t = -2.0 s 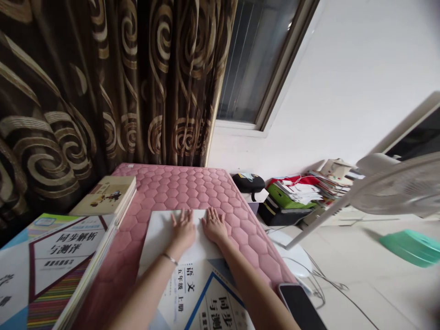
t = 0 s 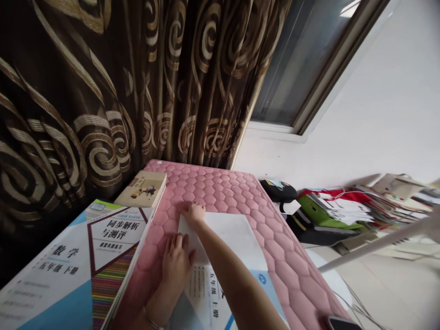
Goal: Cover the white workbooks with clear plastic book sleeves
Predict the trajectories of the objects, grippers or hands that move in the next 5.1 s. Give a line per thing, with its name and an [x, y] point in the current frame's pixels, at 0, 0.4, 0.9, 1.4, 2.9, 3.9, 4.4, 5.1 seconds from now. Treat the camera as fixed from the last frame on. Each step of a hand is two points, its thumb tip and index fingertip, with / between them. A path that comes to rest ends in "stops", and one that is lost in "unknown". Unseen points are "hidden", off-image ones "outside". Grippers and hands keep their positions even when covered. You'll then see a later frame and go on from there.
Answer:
left hand: [190, 249]/[188, 236] [190, 249]/[188, 238] [189, 249]/[187, 237] [189, 249]/[187, 236] [255, 257]/[251, 238] [256, 257]/[251, 240] [257, 258]/[251, 240] [202, 225]/[201, 213]
right hand: [181, 209]/[189, 207] [178, 224]/[185, 220] [178, 223]/[186, 217] [181, 208]/[186, 208] [244, 216]/[250, 218] [248, 233]/[256, 231] [246, 217]/[250, 214] [237, 228]/[233, 218]

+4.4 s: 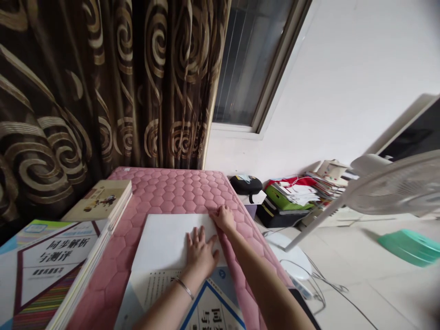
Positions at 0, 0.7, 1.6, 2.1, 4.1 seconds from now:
white and tan Chinese workbook: [179, 270] [179, 270] [179, 270] [179, 270] [188, 264]
clear plastic book sleeve: [180, 238] [184, 239] [183, 239] [183, 239] [163, 252]
left hand: [219, 251]/[215, 235] [167, 229]/[168, 217] [165, 226]/[162, 216] [169, 228]/[169, 216] unknown
right hand: [212, 215]/[216, 211] [203, 226]/[201, 217] [202, 223]/[208, 215] [201, 223]/[207, 214] [239, 236]/[240, 242]

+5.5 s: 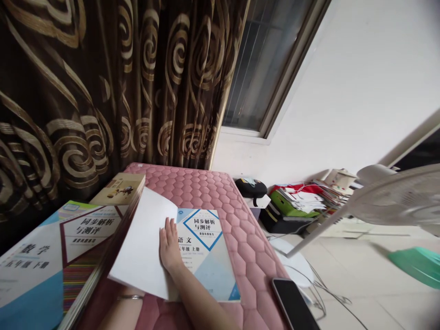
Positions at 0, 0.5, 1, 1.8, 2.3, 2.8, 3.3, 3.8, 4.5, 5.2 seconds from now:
white and tan Chinese workbook: [175, 252] [197, 250] [202, 252] [201, 254] [194, 250] [192, 251] [193, 246] [191, 249] stops
clear plastic book sleeve: [144, 243] [196, 245] [203, 250] [201, 254] [194, 250] [192, 251] [193, 246] [191, 249] stops
left hand: [178, 229]/[179, 220] [202, 230]/[197, 216] [203, 233]/[199, 221] [172, 231]/[174, 230] [166, 225]/[165, 224] [174, 222]/[176, 231] [167, 225]/[169, 226] [161, 231]/[163, 220] [167, 226]/[170, 221] [182, 240]/[179, 225]
right hand: [161, 231]/[166, 220] [191, 226]/[184, 226] [219, 231]/[215, 234] [221, 229]/[221, 237] [215, 228]/[211, 235] unknown

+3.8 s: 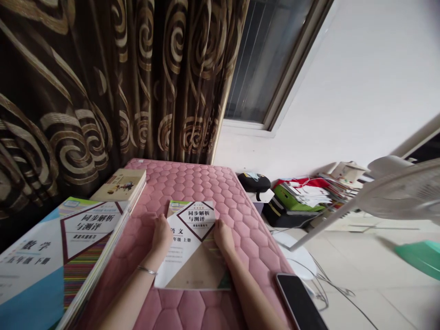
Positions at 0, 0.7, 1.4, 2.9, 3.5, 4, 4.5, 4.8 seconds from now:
left hand: [162, 227]/[164, 216] [168, 222]/[171, 217] [183, 236]/[180, 221] [190, 230]/[188, 217] [174, 260]/[177, 240] [197, 231]/[195, 218] [181, 215]/[181, 205] [181, 215]/[180, 205]

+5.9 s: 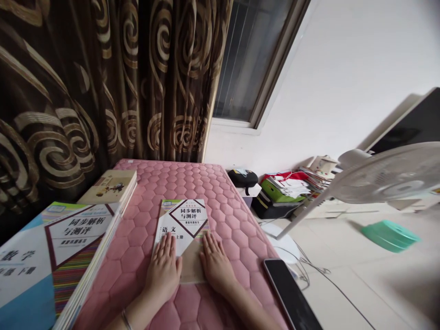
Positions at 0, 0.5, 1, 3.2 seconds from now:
clear plastic book sleeve: [184, 238] [185, 240] [188, 232] [180, 226]
left hand: [177, 256]/[174, 238] [176, 257]/[175, 237] [181, 248]/[179, 230] [171, 264]/[176, 249]
right hand: [199, 254]/[200, 238] [204, 230]/[206, 234] unknown

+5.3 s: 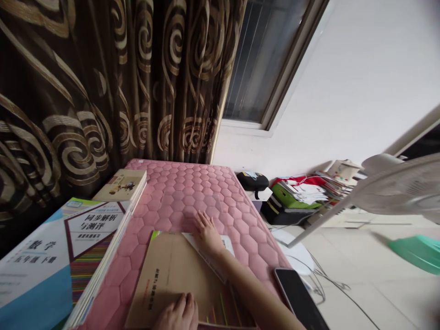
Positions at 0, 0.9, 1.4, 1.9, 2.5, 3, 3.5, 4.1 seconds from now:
white and tan Chinese workbook: [187, 277] [187, 277] [192, 280] [190, 265] [192, 259] [191, 254] [191, 259] [191, 259]
clear plastic book sleeve: [189, 216] [192, 205] [192, 205] [192, 205] [192, 205] [192, 205] [189, 201] [180, 199]
left hand: [192, 315]/[195, 302] [177, 319]/[196, 313] [156, 273]/[158, 271] [155, 227]/[154, 233] [158, 222]/[159, 227] unknown

